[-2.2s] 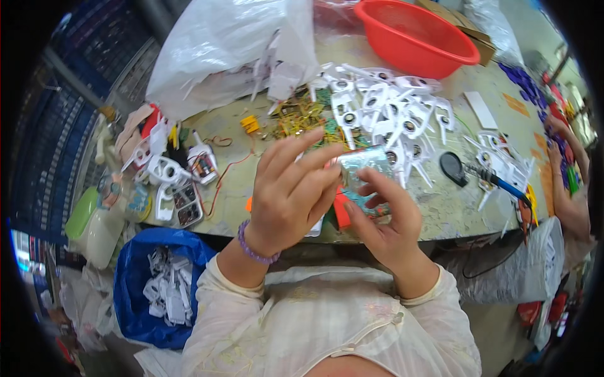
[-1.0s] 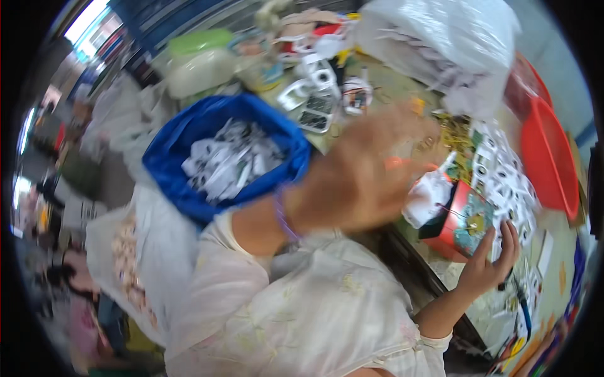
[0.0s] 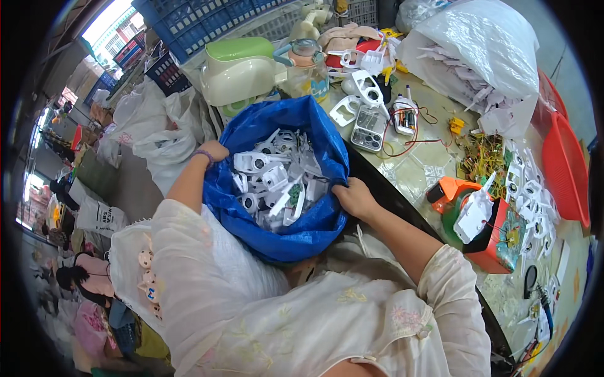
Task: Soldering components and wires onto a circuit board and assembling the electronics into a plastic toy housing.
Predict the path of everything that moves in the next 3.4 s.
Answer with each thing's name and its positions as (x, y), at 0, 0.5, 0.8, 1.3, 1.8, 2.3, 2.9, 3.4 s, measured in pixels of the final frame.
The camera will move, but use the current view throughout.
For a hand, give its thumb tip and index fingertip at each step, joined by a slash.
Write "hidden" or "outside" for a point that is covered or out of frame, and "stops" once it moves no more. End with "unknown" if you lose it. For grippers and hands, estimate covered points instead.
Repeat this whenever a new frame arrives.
blue and green woven bag of plastic parts: (276, 179) (273, 176) (286, 196) (266, 177) (271, 182) (279, 198) (248, 92) (500, 37)
left hand: (225, 155)/(217, 153) (217, 170)/(207, 176) (235, 192)/(221, 190) (202, 185)/(204, 191) (186, 188)/(193, 193) unknown
right hand: (335, 187)/(338, 192) (343, 179)/(346, 183) (345, 211)/(351, 214) (327, 149)/(332, 151) (358, 101)/(349, 99) (400, 7)/(387, 7) outside unknown

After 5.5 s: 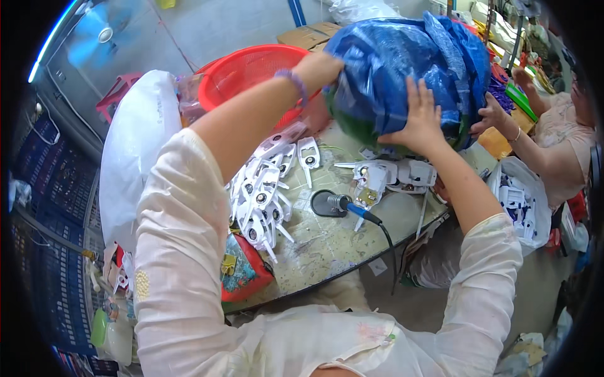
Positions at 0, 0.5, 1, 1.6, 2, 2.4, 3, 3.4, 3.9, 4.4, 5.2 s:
blue and green woven bag of plastic parts: (408, 80) (417, 71) (400, 67) (387, 56) stops
red plastic colander basket: (250, 80) (250, 80) (250, 80) (250, 80) (250, 80) (250, 80) (253, 94) (211, 63) (111, 311) (163, 373) (188, 359)
left hand: (331, 75)/(335, 73) (443, 13)/(441, 17) (237, 187)/(257, 149) (195, 297)/(188, 285) (213, 301)/(202, 286) (211, 301)/(201, 284) (187, 305)/(174, 293) (190, 308)/(179, 295) (148, 347)/(143, 322) outside/(206, 367) (219, 347)/(210, 348)
right hand: (385, 138)/(408, 78) (448, 56)/(464, 51) (446, 91)/(452, 65) (313, 291)/(307, 288) (269, 275)/(263, 270) (245, 244)/(243, 237) (283, 94)/(285, 102) (259, 73)/(257, 74) (150, 306)/(144, 300) (193, 376)/(175, 357) (239, 341)/(230, 334)

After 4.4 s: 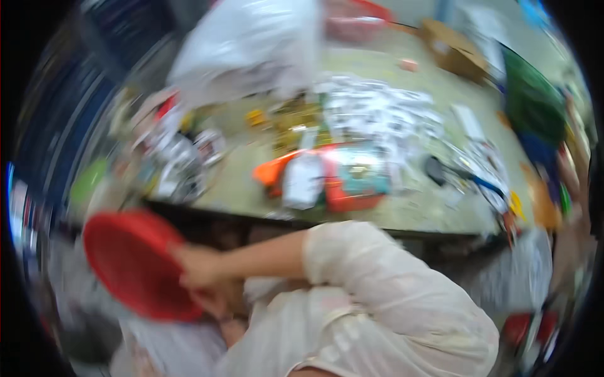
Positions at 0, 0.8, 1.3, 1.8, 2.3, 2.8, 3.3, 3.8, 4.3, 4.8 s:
red plastic colander basket: (143, 264) (181, 258) (186, 263) (188, 244) (184, 239) stops
small green circuit board with yellow wire: (360, 170) (360, 170) (360, 170) (360, 170) (360, 170) (360, 170) (360, 170) (360, 170) (364, 166) (366, 157)
white toy walkie-talkie housing: (303, 180) (303, 180) (303, 180) (303, 180) (303, 180) (303, 180) (307, 175) (308, 170) (311, 166) (312, 166)
left hand: (190, 287)/(196, 274) (223, 258)/(211, 255) (230, 269)/(212, 259) (236, 260)/(226, 253) (315, 277)/(331, 257) (266, 190)/(278, 167) (297, 196)/(305, 182) (309, 192)/(313, 182) (318, 186)/(324, 174) (335, 182)/(336, 151)
right hand: (185, 281)/(173, 249) (272, 259)/(262, 248) (291, 257)/(284, 246) (366, 297)/(354, 291) outside/(463, 376) (502, 325)/(473, 321) (506, 299)/(477, 297) (394, 203)/(398, 199) (360, 190)/(359, 174) (386, 157)/(383, 154)

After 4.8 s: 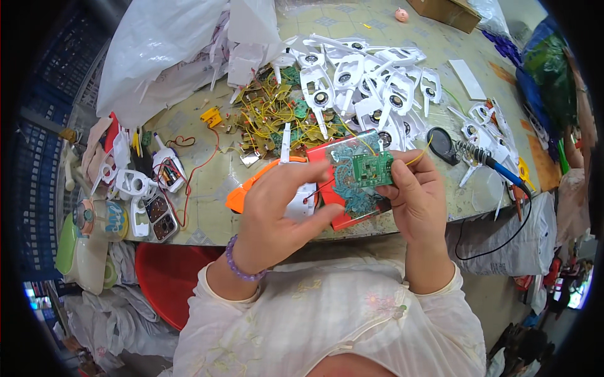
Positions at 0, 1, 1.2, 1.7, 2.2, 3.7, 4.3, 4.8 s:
small green circuit board with yellow wire: (372, 171) (351, 180) (351, 179) (351, 177) (345, 181) (341, 183) stops
blue and black soldering iron: (500, 169) (500, 169) (500, 169) (500, 169) (500, 169) (500, 169) (529, 196) (448, 255)
white toy walkie-talkie housing: (298, 196) (294, 177) stops
left hand: (333, 208)/(330, 171) (313, 201)/(327, 188) (318, 199)/(330, 188) (329, 203)/(331, 191) (328, 204)/(328, 197) (321, 205)/(324, 196) (325, 208)/(330, 201) (319, 212)/(327, 203)
right hand: (398, 163)/(391, 156) (344, 218)/(353, 211) (338, 211)/(343, 205) (344, 206)/(352, 197) (359, 188)/(361, 170) (489, 193)/(494, 190) (545, 205)/(546, 203) (487, 287)/(478, 263)

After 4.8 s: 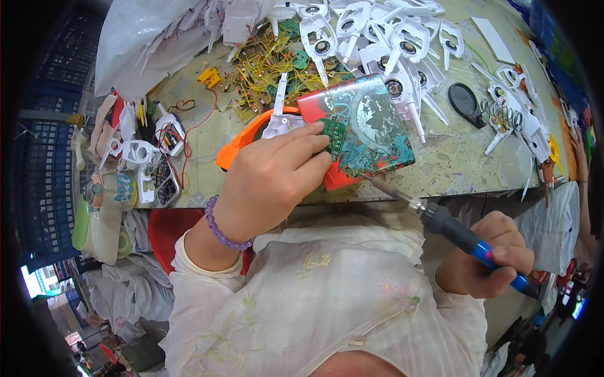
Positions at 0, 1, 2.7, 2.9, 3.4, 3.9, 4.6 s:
blue and black soldering iron: (462, 238) (382, 226) (378, 228) (377, 226) (356, 193) (358, 198) (407, 208)
right hand: (506, 288)/(501, 253) (428, 299)/(445, 264) (424, 305)/(439, 270) (424, 304)/(440, 269) (449, 259)/(457, 236) (455, 273)/(457, 244) (489, 287)/(486, 248)

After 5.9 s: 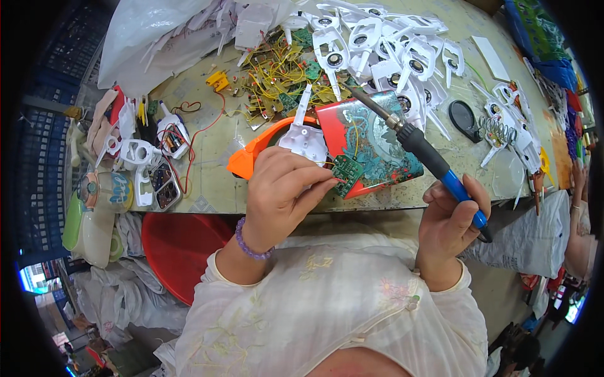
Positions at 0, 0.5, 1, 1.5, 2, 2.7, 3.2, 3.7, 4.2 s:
small green circuit board with yellow wire: (346, 174) (357, 170) (354, 159) (349, 158) (353, 158) stops
blue and black soldering iron: (432, 160) (385, 132) (380, 125) (430, 128) (453, 228) (451, 224) (458, 211) (453, 223) (451, 225)
left hand: (328, 184)/(324, 176) (333, 188)/(332, 176) (338, 176)/(337, 169) (338, 177)/(338, 171) (339, 180)/(338, 175) stops
right hand: (467, 216)/(464, 173) (381, 175)/(385, 136) (368, 156)/(370, 116) (464, 185)/(447, 139) (500, 263)/(482, 234) (497, 256)/(478, 228) (508, 225)/(486, 211) (502, 251)/(481, 228) (499, 258)/(480, 233)

